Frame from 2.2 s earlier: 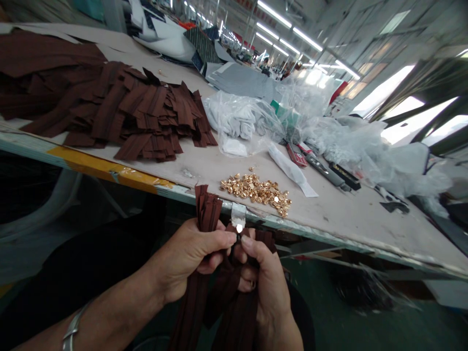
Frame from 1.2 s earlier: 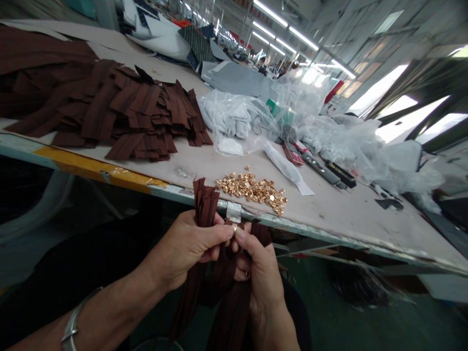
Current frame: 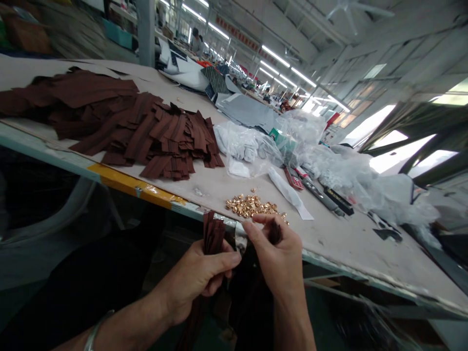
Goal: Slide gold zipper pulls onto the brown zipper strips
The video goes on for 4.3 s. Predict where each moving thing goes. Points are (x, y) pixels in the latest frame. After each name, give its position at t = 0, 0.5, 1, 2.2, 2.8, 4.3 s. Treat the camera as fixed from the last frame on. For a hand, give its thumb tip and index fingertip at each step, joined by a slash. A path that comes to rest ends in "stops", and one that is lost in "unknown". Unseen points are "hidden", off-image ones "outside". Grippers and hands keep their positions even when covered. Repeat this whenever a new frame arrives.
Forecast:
bunch of brown zipper strips: (212, 241) (206, 236) (201, 253) (209, 246) (209, 246) (210, 238)
bunch of brown zipper strips with pulls: (256, 283) (236, 280) (247, 299) (245, 313) (240, 334) (245, 333)
left hand: (242, 255)/(231, 262) (232, 252)/(221, 259) (218, 226)/(230, 255) (226, 238)/(235, 264) (227, 244)/(233, 277) (238, 253)/(227, 270)
right hand: (245, 221)/(250, 223) (234, 217)/(231, 214) (244, 244)/(241, 241) (244, 243)/(241, 249) (237, 269)/(239, 286) (249, 263)/(250, 277)

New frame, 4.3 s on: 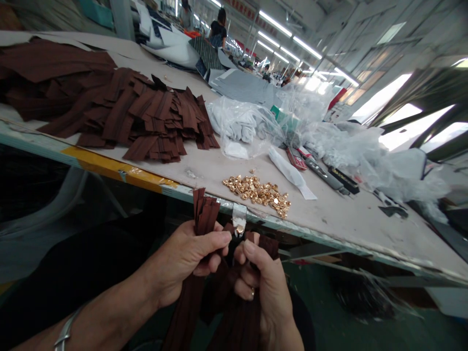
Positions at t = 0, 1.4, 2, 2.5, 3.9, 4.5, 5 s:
bunch of brown zipper strips with pulls: (244, 310) (242, 300) (243, 300) (244, 300) (248, 299) (252, 287) (258, 270)
left hand: (234, 234)/(223, 251) (240, 229)/(230, 240) (237, 232)/(224, 240) (238, 232)/(226, 239) (235, 233)/(223, 242) (242, 226)/(231, 247) (241, 217)/(233, 236)
right hand: (247, 243)/(248, 257) (243, 233)/(245, 247) (243, 237)/(249, 252) (243, 235)/(251, 249) (243, 236)/(251, 251) (244, 221)/(247, 238) (253, 187)/(257, 200)

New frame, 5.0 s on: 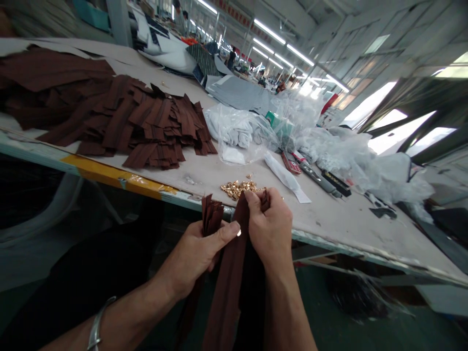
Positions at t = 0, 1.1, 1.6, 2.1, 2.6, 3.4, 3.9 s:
bunch of brown zipper strips: (211, 222) (204, 232) (201, 232) (208, 245) (212, 240) (209, 241) (206, 227)
bunch of brown zipper strips with pulls: (255, 273) (249, 272) (240, 295) (242, 291) (246, 319) (240, 315) (243, 314)
gold zipper pull: hidden hidden (234, 245) (237, 232) stops
left hand: (238, 222)/(231, 241) (231, 246)/(229, 249) (228, 245)/(223, 254) (235, 269)/(228, 272) (231, 246)/(231, 275) (238, 248)/(229, 256) (234, 240)/(223, 253)
right hand: (250, 192)/(254, 205) (243, 201)/(246, 205) (239, 233)/(243, 224) (245, 229)/(246, 226) (232, 260)/(240, 265) (237, 259)/(239, 262) (245, 241)/(249, 256)

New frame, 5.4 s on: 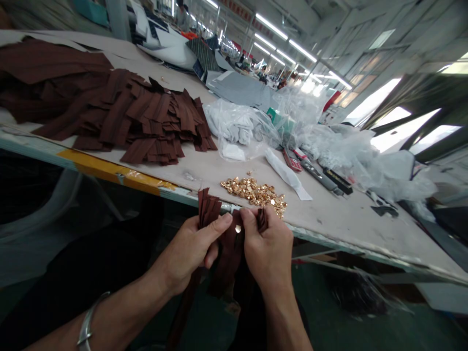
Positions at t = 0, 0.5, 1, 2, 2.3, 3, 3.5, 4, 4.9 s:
bunch of brown zipper strips: (208, 215) (217, 235) (209, 229) (202, 245) (206, 248) (208, 242) (207, 236) (204, 222) (210, 215)
bunch of brown zipper strips with pulls: (249, 288) (249, 284) (254, 273) (243, 291) (242, 288) (241, 306) (239, 310) (240, 310) (235, 296)
left hand: (232, 216)/(225, 243) (245, 250)/(236, 251) (236, 242)/(227, 248) (208, 212)/(227, 254) (215, 218)/(232, 262) (232, 238)/(227, 251) (234, 242)/(225, 250) (235, 236)/(224, 247) (240, 233)/(230, 239)
right hand: (247, 207)/(250, 222) (244, 206)/(248, 216) (248, 199)/(245, 195) (234, 235)/(234, 237) (234, 226)/(235, 228) (235, 249)/(233, 256) (234, 251)/(238, 253) (245, 240)/(250, 254) (243, 230)/(244, 246)

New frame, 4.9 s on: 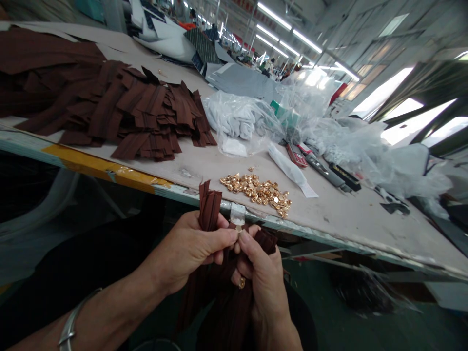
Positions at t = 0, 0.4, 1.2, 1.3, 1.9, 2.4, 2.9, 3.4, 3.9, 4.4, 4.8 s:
bunch of brown zipper strips: (208, 214) (207, 218) (202, 219) (202, 219) (205, 219) (210, 217) (214, 241) (204, 228) (203, 231) (202, 230) (197, 232)
bunch of brown zipper strips with pulls: (235, 304) (240, 303) (236, 306) (236, 306) (247, 295) (255, 286) (249, 296) (255, 272) (249, 302) (233, 307) (238, 309)
left hand: (241, 234)/(230, 240) (239, 228)/(228, 240) (235, 231)/(224, 237) (235, 230)/(225, 237) (232, 219)/(227, 245) (244, 229)/(233, 239) (249, 260)/(235, 263) (233, 239)/(227, 245) (232, 246)/(229, 252) (218, 233)/(227, 260) (218, 229)/(228, 263)
right hand: (244, 231)/(245, 248) (242, 232)/(244, 246) (242, 235)/(243, 251) (241, 234)/(243, 250) (243, 218)/(245, 236) (247, 199)/(250, 214) (246, 217)/(249, 229) (250, 194)/(254, 202) (250, 228)/(247, 229) (235, 233)/(233, 242) (232, 241)/(239, 238)

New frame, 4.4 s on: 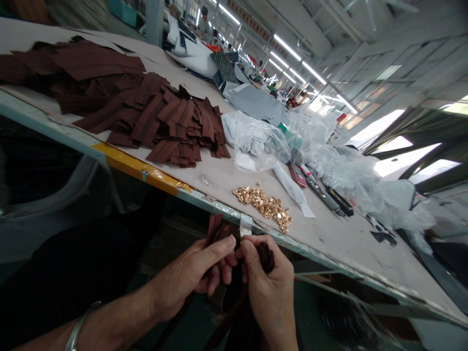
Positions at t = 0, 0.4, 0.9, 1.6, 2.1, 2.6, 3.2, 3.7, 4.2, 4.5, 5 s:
bunch of brown zipper strips: (216, 234) (212, 235) (222, 254) (219, 239) (217, 229) (219, 226) (220, 225) (220, 223) (227, 231) (221, 234) (214, 228)
bunch of brown zipper strips with pulls: (241, 307) (245, 310) (246, 319) (247, 322) (245, 315) (246, 309) (248, 305) (257, 297) (263, 292) (262, 286) (248, 278)
gold zipper pull: hidden (247, 238) (248, 238) (248, 238) (248, 238) (248, 238) (248, 236) (248, 237) (262, 256) (259, 255) hidden
left hand: (233, 239)/(236, 265) (232, 235)/(237, 267) (243, 252)/(238, 264) (243, 248)/(235, 258) (247, 243)/(233, 253) (247, 243)/(235, 251) (248, 236)/(240, 248) (242, 226)/(231, 249) (260, 247)/(250, 248) (249, 246)/(240, 256) (238, 241)/(234, 248)
right hand: (247, 241)/(242, 249) (244, 248)/(248, 246) (246, 258)/(242, 260) (251, 258)/(249, 268) (254, 250)/(257, 265) (252, 246)/(254, 261) (253, 240)/(253, 255) (255, 219)/(255, 233) (264, 216)/(263, 231) (258, 213)/(259, 212) (246, 204)/(246, 205)

